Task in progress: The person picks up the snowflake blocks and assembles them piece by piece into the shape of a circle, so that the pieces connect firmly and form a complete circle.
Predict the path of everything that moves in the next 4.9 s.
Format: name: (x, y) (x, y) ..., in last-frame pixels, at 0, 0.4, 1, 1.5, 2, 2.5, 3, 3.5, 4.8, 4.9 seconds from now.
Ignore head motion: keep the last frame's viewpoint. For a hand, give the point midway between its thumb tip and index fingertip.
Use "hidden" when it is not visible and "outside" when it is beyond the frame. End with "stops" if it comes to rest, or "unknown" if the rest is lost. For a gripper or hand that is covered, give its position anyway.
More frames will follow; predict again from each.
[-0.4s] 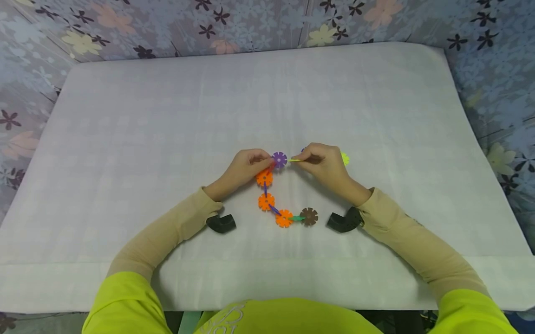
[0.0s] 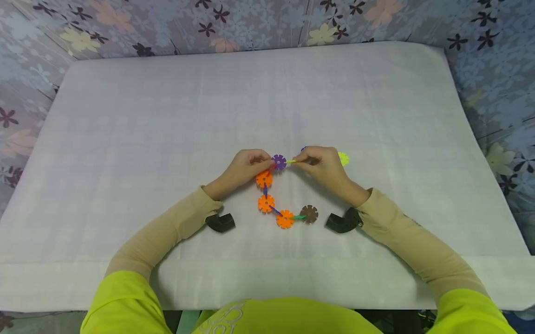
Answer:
multicolored snowflake block chain: (266, 204) (264, 202) (264, 202) (263, 206) (268, 204) (275, 198) (267, 201) (268, 203) stops
blue snowflake block: (303, 149) (303, 149) (303, 149) (303, 149) (308, 152) (310, 153) (300, 153) (300, 155) (296, 157) (295, 155)
yellow snowflake block: (292, 161) (291, 161) (290, 160) (289, 166) (285, 158) (284, 152) (285, 156) stops
right hand: (301, 163) (302, 163) (302, 162) (301, 166) (303, 155) (309, 154) (307, 152) (308, 155) (319, 158) (322, 166)

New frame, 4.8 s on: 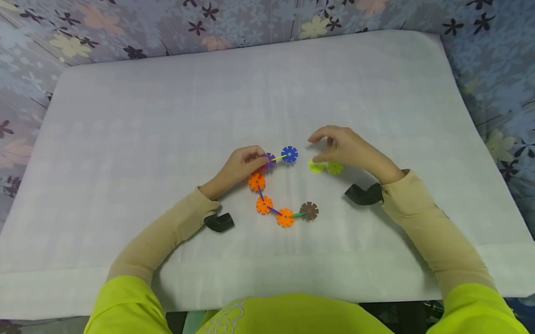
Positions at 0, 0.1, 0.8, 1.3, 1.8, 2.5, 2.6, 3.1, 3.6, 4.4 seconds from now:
multicolored snowflake block chain: (264, 205) (264, 203) (263, 211) (264, 220) (273, 223) (271, 213) (274, 210) (284, 206) (284, 207) (288, 209)
blue snowflake block: (289, 154) (288, 151) (283, 160) (277, 164) (274, 163) (267, 152) (265, 150) (267, 153) (268, 153) (270, 158)
yellow snowflake block: (278, 159) (278, 156) (273, 164) (267, 170) (265, 171) (260, 161) (259, 160) (260, 162) (261, 163) (263, 167)
yellow snowflake block: (316, 166) (316, 165) (298, 156) (290, 158) (286, 162) (279, 151) (277, 147) (279, 150) (280, 151) (282, 155)
yellow snowflake block: (335, 168) (335, 168) (335, 168) (335, 168) (335, 168) (335, 168) (334, 166) (335, 168) (304, 144) (294, 152)
left hand: (273, 162) (274, 161) (268, 164) (279, 163) (278, 163) (271, 154) (269, 152) (270, 155) (272, 155) (274, 159)
right hand: (315, 153) (318, 161) (307, 158) (300, 161) (296, 165) (328, 151) (335, 158) (337, 170) (312, 145) (303, 153)

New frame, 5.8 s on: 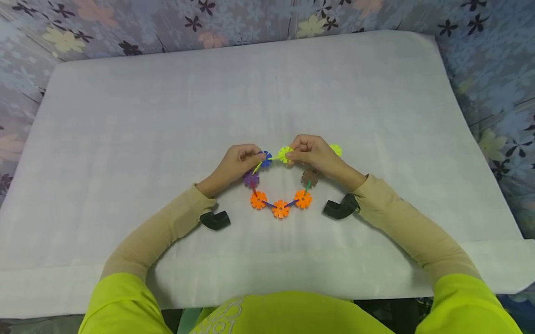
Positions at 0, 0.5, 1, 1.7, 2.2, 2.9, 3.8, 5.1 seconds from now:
multicolored snowflake block chain: (281, 210) (282, 210) (282, 211) (294, 202) (299, 205) (300, 205) (303, 207) (306, 199)
blue snowflake block: (265, 160) (261, 163) (256, 163) (256, 160) (258, 167) (259, 167) (260, 170) (259, 172)
yellow snowflake block: (257, 168) (254, 171) (252, 172) (255, 171) (258, 177) (259, 178) (260, 181) (261, 183)
yellow snowflake block: (275, 159) (268, 157) (266, 156) (264, 152) (266, 158) (267, 158) (268, 161) (267, 163)
yellow snowflake block: (285, 154) (279, 152) (277, 151) (273, 144) (275, 150) (276, 149) (279, 153) (276, 155)
yellow snowflake block: (335, 151) (335, 151) (335, 151) (326, 153) (294, 148) (290, 149) (290, 154) (288, 155)
left hand: (270, 159) (279, 153) (278, 152) (275, 146) (276, 152) (278, 151) (280, 155) (280, 157)
right hand: (293, 155) (288, 151) (336, 153) (332, 152) (301, 152) (298, 153) (297, 154) (305, 153)

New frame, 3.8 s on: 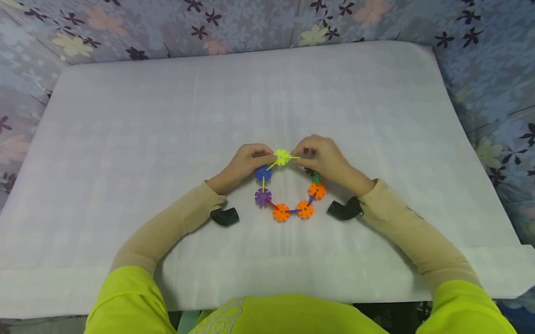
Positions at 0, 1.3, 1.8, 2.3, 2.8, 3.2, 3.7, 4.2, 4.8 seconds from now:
multicolored snowflake block chain: (305, 211) (308, 203) (304, 204) (303, 202) (303, 204) (294, 206) (291, 217) (291, 222) (286, 222)
yellow snowflake block: (282, 157) (279, 159) (279, 158) (278, 154) (276, 160) (280, 154) (290, 163) (293, 169) (295, 168)
yellow snowflake block: (293, 158) (291, 159) (290, 160) (289, 156) (288, 162) (291, 160) (301, 171) (305, 175) (305, 177)
left hand: (283, 159) (283, 161) (281, 159) (278, 157) (271, 174) (274, 164) (283, 168) (287, 173) (283, 172)

